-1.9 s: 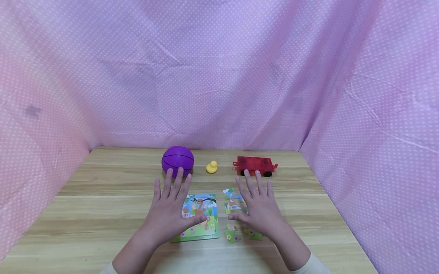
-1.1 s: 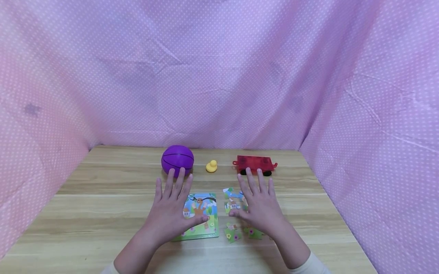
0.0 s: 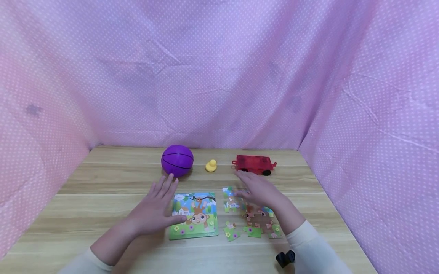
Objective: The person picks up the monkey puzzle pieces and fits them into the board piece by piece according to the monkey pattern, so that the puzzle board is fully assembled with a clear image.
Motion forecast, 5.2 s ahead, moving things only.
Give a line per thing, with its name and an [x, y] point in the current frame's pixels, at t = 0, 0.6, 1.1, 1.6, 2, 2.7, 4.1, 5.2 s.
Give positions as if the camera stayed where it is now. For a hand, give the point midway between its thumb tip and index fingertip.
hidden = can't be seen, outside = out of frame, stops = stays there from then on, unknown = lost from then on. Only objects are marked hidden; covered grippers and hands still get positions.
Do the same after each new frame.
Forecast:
puzzle corner piece with cloud and leaf: [228, 192] [228, 192] [228, 190] [217, 190] [199, 199] [184, 198] stops
left hand: [178, 201] [174, 214] [173, 219] unknown
right hand: [232, 184] [227, 194] [226, 195] [216, 194] [197, 202] [183, 206] [179, 208] [226, 182]

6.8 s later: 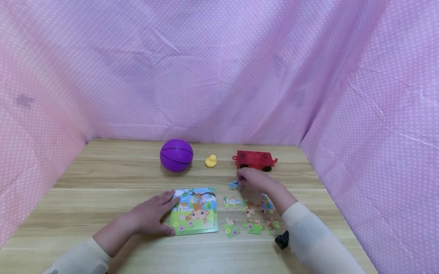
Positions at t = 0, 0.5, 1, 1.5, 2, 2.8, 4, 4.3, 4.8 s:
puzzle piece with branch and monkey legs: [237, 185] [212, 190] [199, 192] [193, 193] [192, 195] [191, 195] [192, 195] stops
right hand: [238, 185] [213, 188] [198, 192] [191, 192] [190, 202] [190, 204] [190, 205] [197, 199] [237, 177]

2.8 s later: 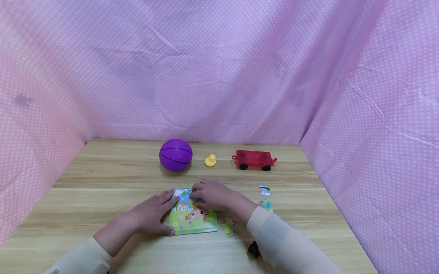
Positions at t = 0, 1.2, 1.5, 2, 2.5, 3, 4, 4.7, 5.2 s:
puzzle corner piece with branch and sky: [265, 191] [265, 191] [265, 191] [265, 191] [265, 191] [265, 192] [258, 188] [223, 189] [209, 196]
right hand: [189, 204] [190, 204] [197, 198] [237, 177] [262, 183] [266, 194] [260, 192] [224, 191] [208, 198]

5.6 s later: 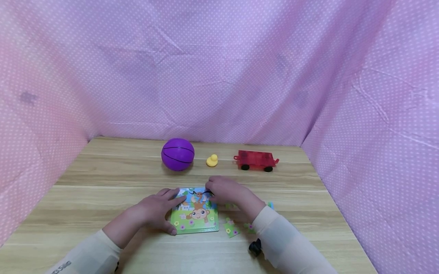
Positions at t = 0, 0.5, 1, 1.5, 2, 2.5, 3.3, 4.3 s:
puzzle piece with house and fence: [232, 203] [232, 203] [232, 203] [232, 203] [232, 203] [231, 202] [231, 201] [190, 207]
right hand: [206, 199] [206, 200] [207, 200] [206, 199] [218, 187] [234, 205] [234, 206] [193, 211]

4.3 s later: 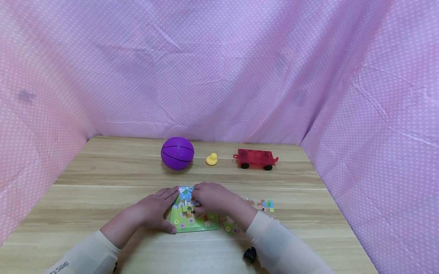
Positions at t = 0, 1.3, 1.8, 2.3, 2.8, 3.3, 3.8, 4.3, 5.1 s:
left hand: [175, 212] [174, 212] [174, 221] [173, 221] [174, 214] [175, 214] unknown
right hand: [193, 209] [183, 213] [184, 212] [185, 214] [209, 195] [238, 191] [251, 207] [249, 208] [245, 205]

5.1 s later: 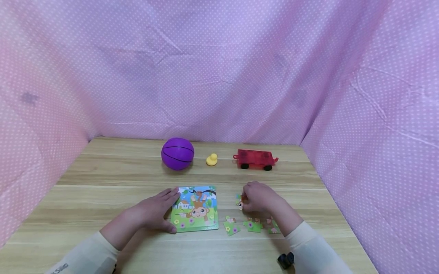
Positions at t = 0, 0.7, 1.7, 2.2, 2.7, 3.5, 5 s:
puzzle piece with monkey face: [242, 202] [218, 201] [194, 207] stops
right hand: [244, 205] [220, 203] [194, 210] [193, 218] [192, 218] [193, 215] [267, 208]

